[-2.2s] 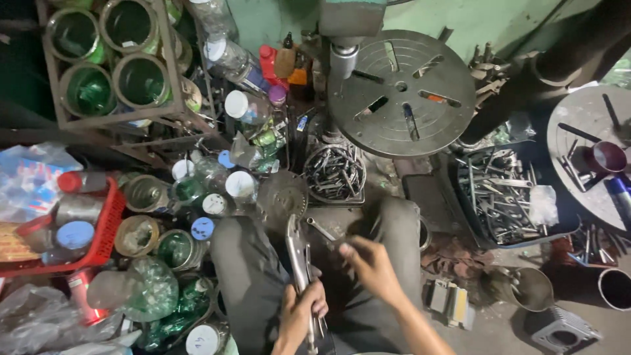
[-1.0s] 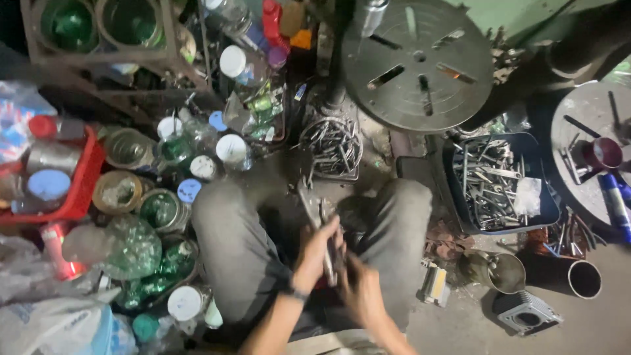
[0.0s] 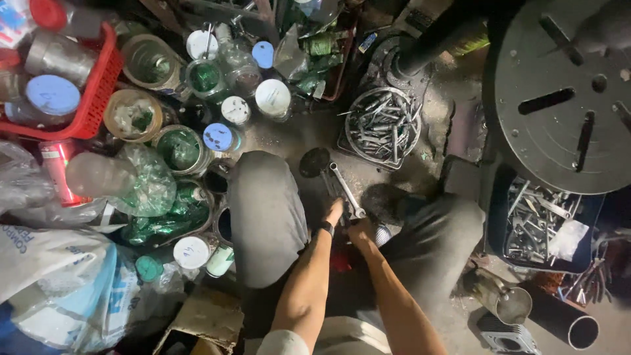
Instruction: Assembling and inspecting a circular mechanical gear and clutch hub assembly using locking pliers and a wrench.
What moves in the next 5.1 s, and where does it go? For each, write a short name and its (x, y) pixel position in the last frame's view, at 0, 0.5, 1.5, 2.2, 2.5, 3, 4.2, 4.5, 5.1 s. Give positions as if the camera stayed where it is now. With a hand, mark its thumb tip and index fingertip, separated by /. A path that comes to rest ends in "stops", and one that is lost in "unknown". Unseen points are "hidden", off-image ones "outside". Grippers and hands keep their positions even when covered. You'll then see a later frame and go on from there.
round metal clutch hub plate with gear: (314, 163) (316, 164) (337, 167) (366, 245) (355, 227) (382, 242) (373, 248) (364, 246) (346, 245)
steel locking pliers: (333, 192) (337, 192) (400, 216) (428, 275) (381, 267) (395, 246) (413, 318) stops
left hand: (341, 194)/(339, 195) (343, 194)/(341, 194) (262, 167)/(255, 152) (381, 252)/(381, 220) (359, 222)/(354, 197) (381, 236)/(377, 216) (372, 251)/(368, 230) (357, 247)/(350, 219) (336, 245)/(324, 209)
right hand: (347, 224)/(348, 227) (358, 213)/(360, 216) (400, 233)/(397, 205) (435, 300)/(441, 252) (385, 288)/(409, 247) (332, 284)/(341, 248) (420, 254)/(431, 245) (424, 256)/(431, 243) (398, 267)/(404, 237)

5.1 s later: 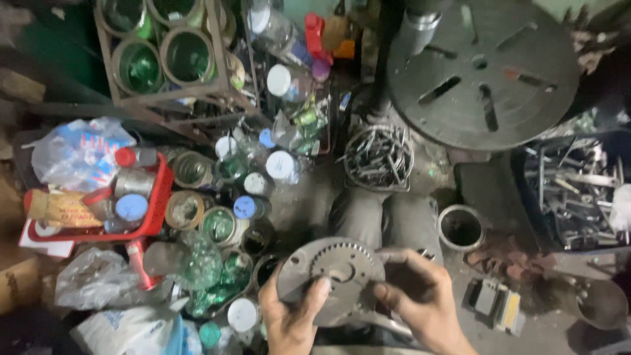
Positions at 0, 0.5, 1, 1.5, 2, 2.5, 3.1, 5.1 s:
round metal clutch hub plate with gear: (330, 281) (337, 290) (334, 291) (342, 281) (342, 278) (344, 278) (346, 275) (379, 312)
left hand: (322, 283)/(309, 257) (318, 283)/(296, 258) (325, 295)/(299, 270) (337, 279)/(331, 260) (339, 276)/(336, 263) (341, 276)/(338, 264) (342, 275)/(339, 262) (318, 343)/(330, 337)
right hand: (376, 288)/(375, 263) (406, 297)/(394, 280) (382, 305)/(386, 277) (376, 285)/(380, 265) (376, 283)/(378, 265) (377, 280)/(380, 266) (379, 279)/(380, 265) (437, 328)/(435, 334)

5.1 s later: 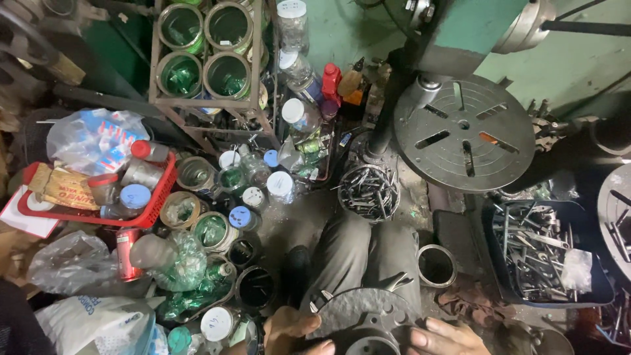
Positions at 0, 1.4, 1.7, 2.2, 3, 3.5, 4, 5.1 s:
round metal clutch hub plate with gear: (367, 323) (352, 273) (335, 270) (302, 267) (334, 272) (348, 287) (348, 289) (350, 304)
steel locking pliers: (392, 284) (392, 284) (392, 284) (373, 318) (404, 310) (390, 300) (391, 302) (398, 307)
left hand: (306, 350)/(319, 344) (346, 270)/(330, 247) (333, 267)/(324, 251) (296, 262)/(279, 241) (328, 262)/(312, 237) (343, 277)/(328, 250) (344, 282)/(325, 254) (345, 298)/(333, 265)
right hand: (419, 343)/(417, 348) (373, 272)/(374, 264) (373, 284)/(377, 269) outside/(408, 311) outside/(422, 329) outside/(410, 317) outside/(417, 314) outside/(425, 318)

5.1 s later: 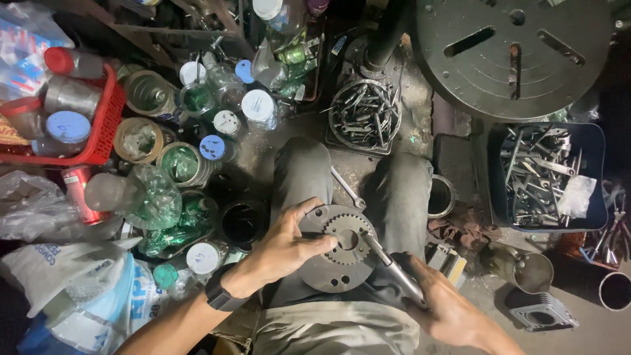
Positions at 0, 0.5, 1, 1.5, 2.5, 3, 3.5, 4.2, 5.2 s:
round metal clutch hub plate with gear: (336, 248) (339, 250) (333, 246) (321, 235) (319, 233) (303, 246) (307, 241) (321, 247) (324, 248)
steel locking pliers: (394, 268) (395, 264) (390, 263) (411, 210) (409, 221) hidden hidden (392, 263) (390, 264)
left hand: (331, 244)/(319, 204) (337, 245)/(328, 210) (330, 244)/(316, 204) (317, 232)/(299, 196) (313, 232)/(293, 196) (298, 255)/(277, 211) (301, 239)/(288, 197) (317, 244)/(305, 202) (320, 246)/(305, 203)
right hand: (409, 306)/(414, 256) (392, 293)/(403, 255) (401, 300)/(396, 270) (423, 240)/(437, 234) (427, 247)/(435, 234) unknown

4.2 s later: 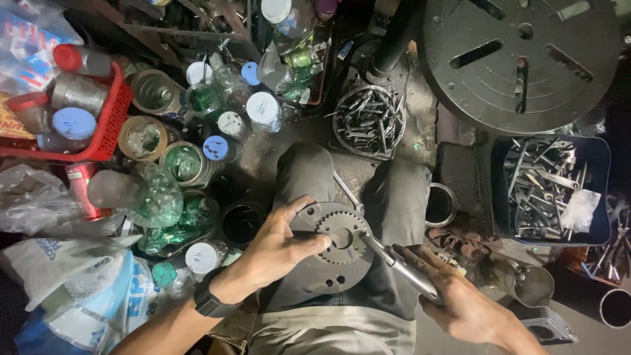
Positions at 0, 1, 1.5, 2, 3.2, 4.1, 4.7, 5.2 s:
round metal clutch hub plate with gear: (329, 247) (332, 248) (328, 248) (329, 251) (335, 220) (347, 144) (331, 148) (334, 145)
steel locking pliers: (399, 266) (397, 267) (395, 267) (395, 266) (391, 251) (366, 193) (349, 191) (350, 187)
left hand: (326, 243)/(314, 201) (329, 246)/(314, 202) (325, 244)/(313, 201) (327, 248)/(313, 205) (338, 215)/(342, 184) (389, 264)/(381, 238) (364, 252)/(358, 242) (391, 271)/(382, 254)
right hand: (430, 304)/(407, 252) (417, 298)/(417, 250) (424, 302)/(409, 253) (403, 290)/(404, 248) (396, 275)/(396, 262) (358, 225)/(360, 220) (338, 208)/(341, 206) (340, 205)/(342, 202)

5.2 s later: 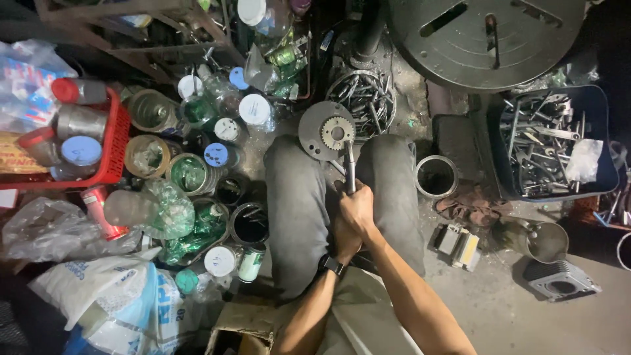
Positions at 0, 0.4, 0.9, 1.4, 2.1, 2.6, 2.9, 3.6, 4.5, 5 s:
round metal clutch hub plate with gear: (327, 131) (319, 131) (425, 189) (396, 164) (283, 201) (265, 210) (269, 207) (274, 195) (281, 191) (288, 196)
steel locking pliers: (349, 170) (358, 171) (381, 259) (370, 240) (338, 273) (330, 272) (334, 269) (334, 263) (335, 261) (337, 235)
left hand: (400, 245)/(389, 230) (370, 242)/(362, 218) (377, 283)/(375, 222) (376, 278)/(361, 216) (337, 291)/(303, 236) (326, 290)/(289, 236) (326, 285)/(290, 235) (328, 277)/(298, 235) (325, 277)/(302, 233) (366, 266)/(356, 231)
right hand: (342, 190)/(344, 186) (355, 192)/(363, 184) unknown

